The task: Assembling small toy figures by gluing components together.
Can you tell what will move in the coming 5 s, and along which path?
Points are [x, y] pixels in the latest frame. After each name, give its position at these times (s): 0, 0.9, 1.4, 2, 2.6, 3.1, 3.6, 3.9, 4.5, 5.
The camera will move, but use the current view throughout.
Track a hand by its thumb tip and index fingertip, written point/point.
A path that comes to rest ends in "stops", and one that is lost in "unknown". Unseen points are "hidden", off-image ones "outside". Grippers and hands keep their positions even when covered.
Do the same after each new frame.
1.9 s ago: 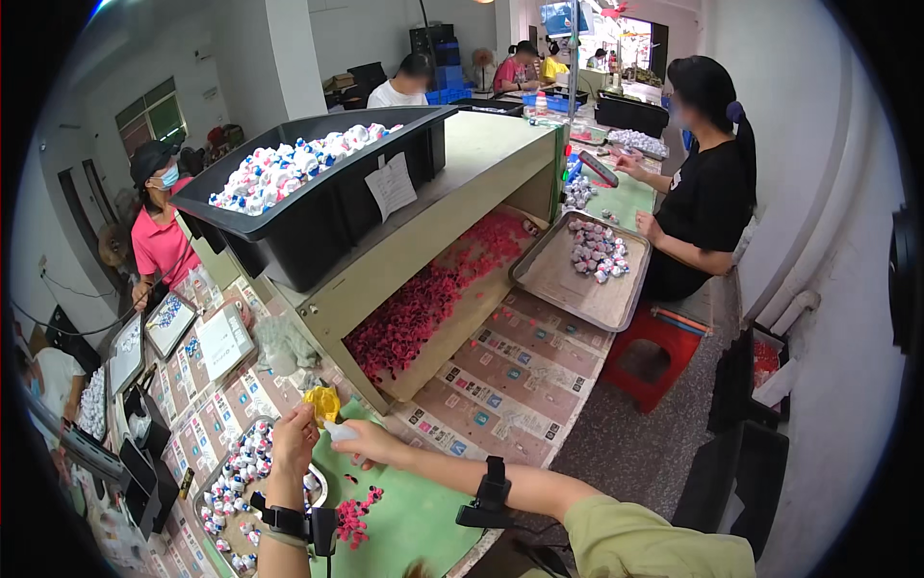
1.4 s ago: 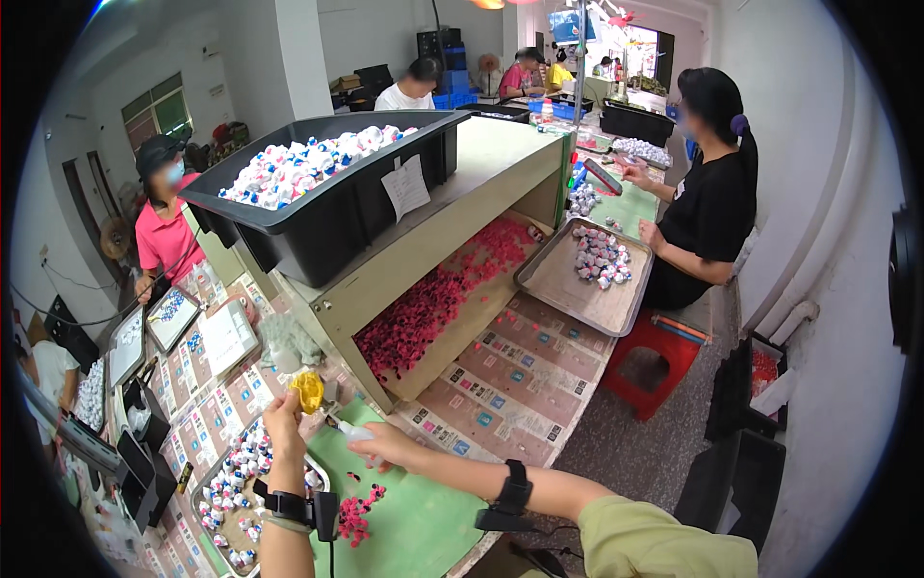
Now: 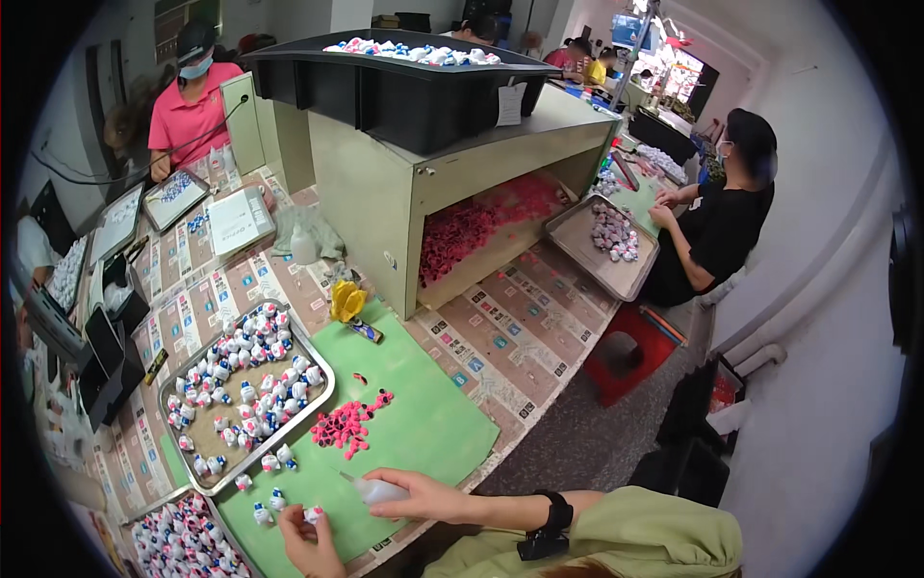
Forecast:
translucent glue bottle: [380, 491] [375, 483] [407, 478] [406, 492] [411, 491] [410, 490] [429, 405] [419, 402] stops
white cat toy figure: [313, 514] [336, 523] [342, 516] [346, 516] [344, 518] [344, 519] [322, 525] [313, 528] [327, 530] [347, 529]
left hand: [318, 520]/[305, 506] [342, 532]/[325, 511] [353, 525]/[332, 502] [358, 527]/[339, 504] [356, 531]/[337, 506] [356, 532]/[337, 507] [336, 534]/[311, 516] [326, 539]/[301, 517] [338, 540]/[318, 519] [355, 540]/[335, 519]
right hand: [373, 508]/[359, 483] [376, 492]/[366, 476] [405, 496]/[404, 463] [404, 514]/[409, 476] [408, 512]/[415, 475] [407, 511]/[413, 477] [428, 414]/[438, 394] [422, 427]/[433, 395] [391, 462]/[376, 442] [376, 484]/[375, 479]

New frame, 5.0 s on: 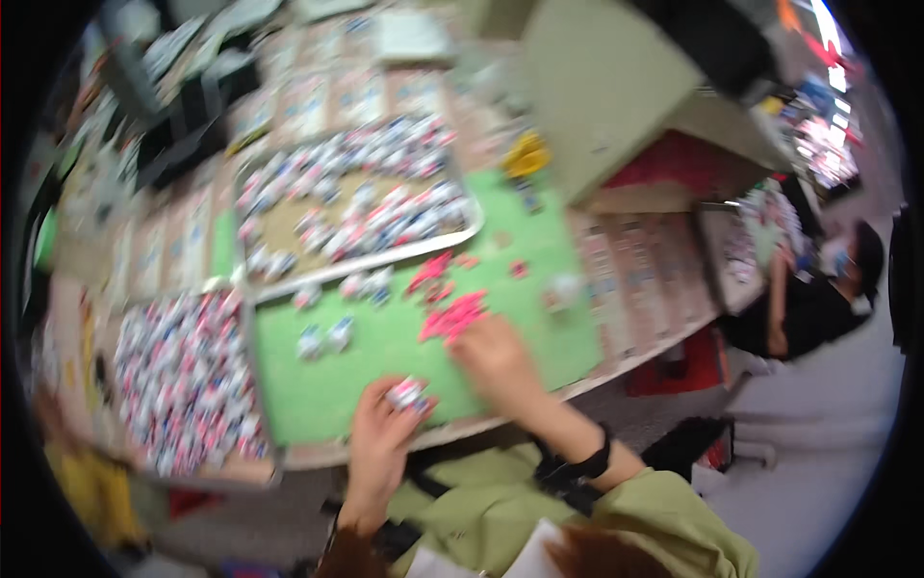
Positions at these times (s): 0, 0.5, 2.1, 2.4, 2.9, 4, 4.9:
white cat toy figure: [409, 394] [403, 389] [414, 390] [432, 394] [446, 393] [447, 400] [448, 400]
tiny pink toy sunglasses: hidden hidden [460, 342] [465, 348] [445, 363] [456, 402] [455, 407]
left hand: [413, 411]/[397, 378] [411, 405]/[395, 369] [421, 407]/[405, 374] [440, 412]/[432, 378] [453, 409]/[449, 376] [445, 415]/[442, 388] [443, 415]/[442, 381]
right hand: [462, 356]/[465, 349] [442, 357]/[447, 345] [469, 351]/[463, 330] [478, 356]/[476, 335] [465, 368]/[458, 358] [461, 408]/[453, 388] [459, 416]/[455, 386]

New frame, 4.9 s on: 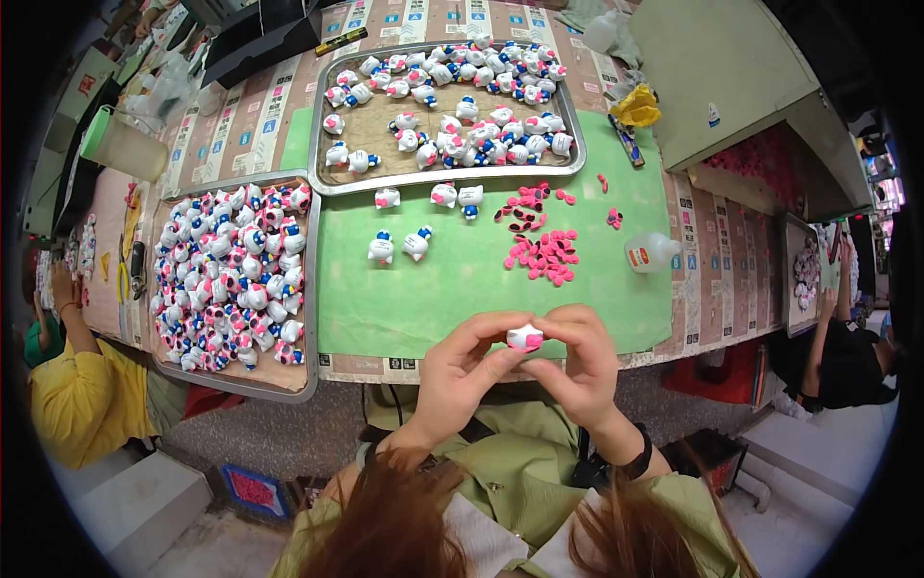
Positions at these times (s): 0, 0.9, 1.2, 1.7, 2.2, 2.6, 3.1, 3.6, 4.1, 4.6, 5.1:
translucent glue bottle: [650, 253] [650, 253] [650, 253] [650, 253] [650, 253] [631, 246] [607, 295] [576, 318] [586, 320] [603, 340] [595, 339]
white cat toy figure: [524, 338] [478, 322] [472, 327] hidden hidden hidden hidden hidden hidden hidden hidden
white cat toy figure: [381, 249] [381, 249] [381, 249] [381, 249] [381, 249] [368, 250] [475, 289] [482, 309] [483, 307] [491, 308] [491, 307]
left hand: [514, 353]/[523, 315] [453, 320]/[458, 300] [459, 330]/[462, 309] [209, 275]/[196, 266] [393, 265]/[372, 217] [372, 264]/[364, 233] [454, 299]/[460, 269] [457, 305]/[480, 286] [473, 310]/[484, 280] [497, 328]/[490, 289] unknown
right hand: [529, 358]/[537, 324] [505, 344]/[505, 313] [497, 343]/[493, 322] [569, 323]/[569, 300] [601, 281]/[666, 251] [613, 257]/[637, 233] [591, 310]/[589, 268] [575, 332]/[569, 292] [585, 339]/[593, 302] [582, 363]/[620, 322] [570, 362]/[610, 327]

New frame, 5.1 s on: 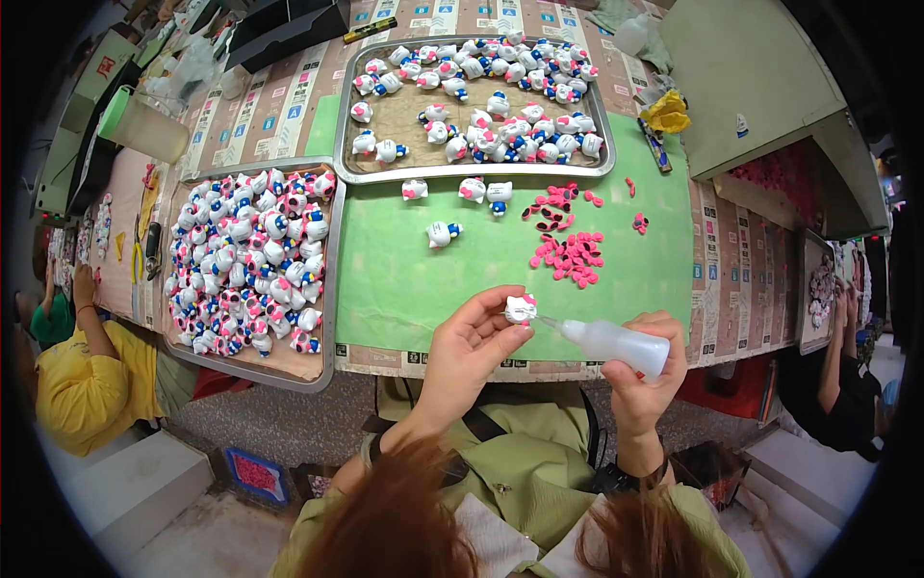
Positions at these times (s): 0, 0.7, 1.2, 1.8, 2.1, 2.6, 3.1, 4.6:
translucent glue bottle: [621, 345] [633, 343] [629, 347] [676, 265] stops
white cat toy figure: [519, 308] [519, 307] [516, 308] [502, 297] [520, 306] [555, 330] [542, 321] [545, 325]
tiny pink toy sunglasses: hidden hidden hidden hidden [583, 272] [553, 301] [546, 324] [545, 338]
right hand: [594, 367]/[635, 334] [608, 363]/[644, 334] [606, 363]/[642, 333] [667, 284]/[694, 279] [589, 286]/[597, 278] [566, 312]/[565, 299] [565, 338]/[563, 323] [544, 354]/[558, 320]

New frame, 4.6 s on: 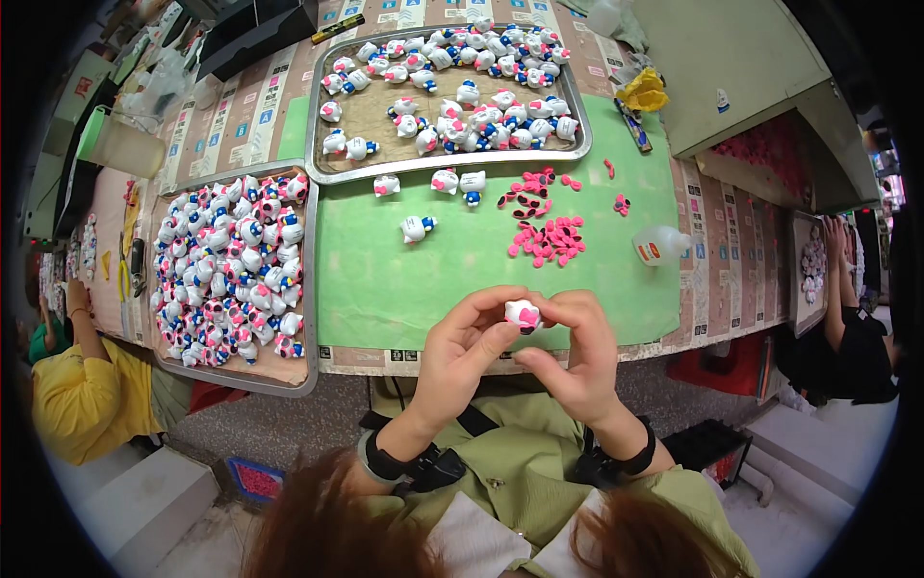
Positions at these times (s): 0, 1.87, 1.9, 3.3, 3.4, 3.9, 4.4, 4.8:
translucent glue bottle: [660, 246] [660, 246] [660, 246] [624, 266] [615, 266] [609, 280] [613, 319] [617, 332]
white cat toy figure: [416, 228] [416, 228] [416, 228] hidden hidden [455, 281] [503, 290] [506, 295]
left hand: [516, 329]/[522, 294] [289, 255]/[271, 231] [315, 258]/[300, 232] [408, 270]/[408, 245] [412, 268]/[410, 241] [456, 286]/[455, 250] [497, 306]/[500, 267] [505, 313]/[506, 277]
right hand: [527, 344]/[538, 309] [613, 308]/[623, 277] [631, 304]/[650, 276] [597, 267]/[604, 238] [587, 271]/[593, 243] [587, 295]/[594, 247] [594, 339]/[627, 301] [595, 360]/[637, 314]

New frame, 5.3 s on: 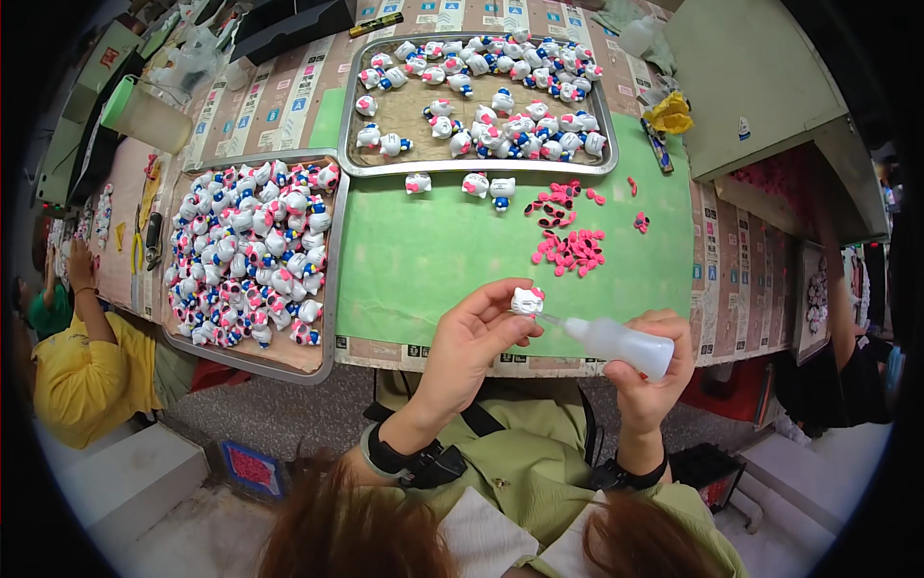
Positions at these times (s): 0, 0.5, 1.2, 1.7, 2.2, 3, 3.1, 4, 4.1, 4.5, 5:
translucent glue bottle: [625, 345] [639, 343] [686, 283] [676, 250] stops
white cat toy figure: [527, 302] [525, 302] [508, 295] [513, 295] [559, 332] [544, 320] [544, 320] [558, 344] [558, 343] [548, 329] [549, 341]
tiny pink toy sunglasses: hidden hidden hidden hidden [573, 288] [545, 326] [546, 326] [546, 336] [546, 337] [546, 342] [541, 347]
left hand: [525, 320]/[527, 285] [520, 316]/[526, 282] [508, 313]/[506, 276] [509, 313]/[509, 277] [554, 344]/[563, 314] [541, 336]/[549, 304] [541, 336]/[548, 304] [547, 356]/[553, 333] [544, 354]/[554, 330] [551, 352]/[554, 311] [553, 351]/[553, 323]
right hand: [599, 368]/[639, 331] [611, 362]/[652, 332] [676, 289]/[695, 278] [595, 281]/[604, 270] [575, 300]/[576, 290] [567, 344]/[561, 326] [569, 344]/[561, 327] [560, 352]/[565, 338] [560, 353]/[566, 337] [548, 345]/[567, 314] [546, 349]/[567, 324]

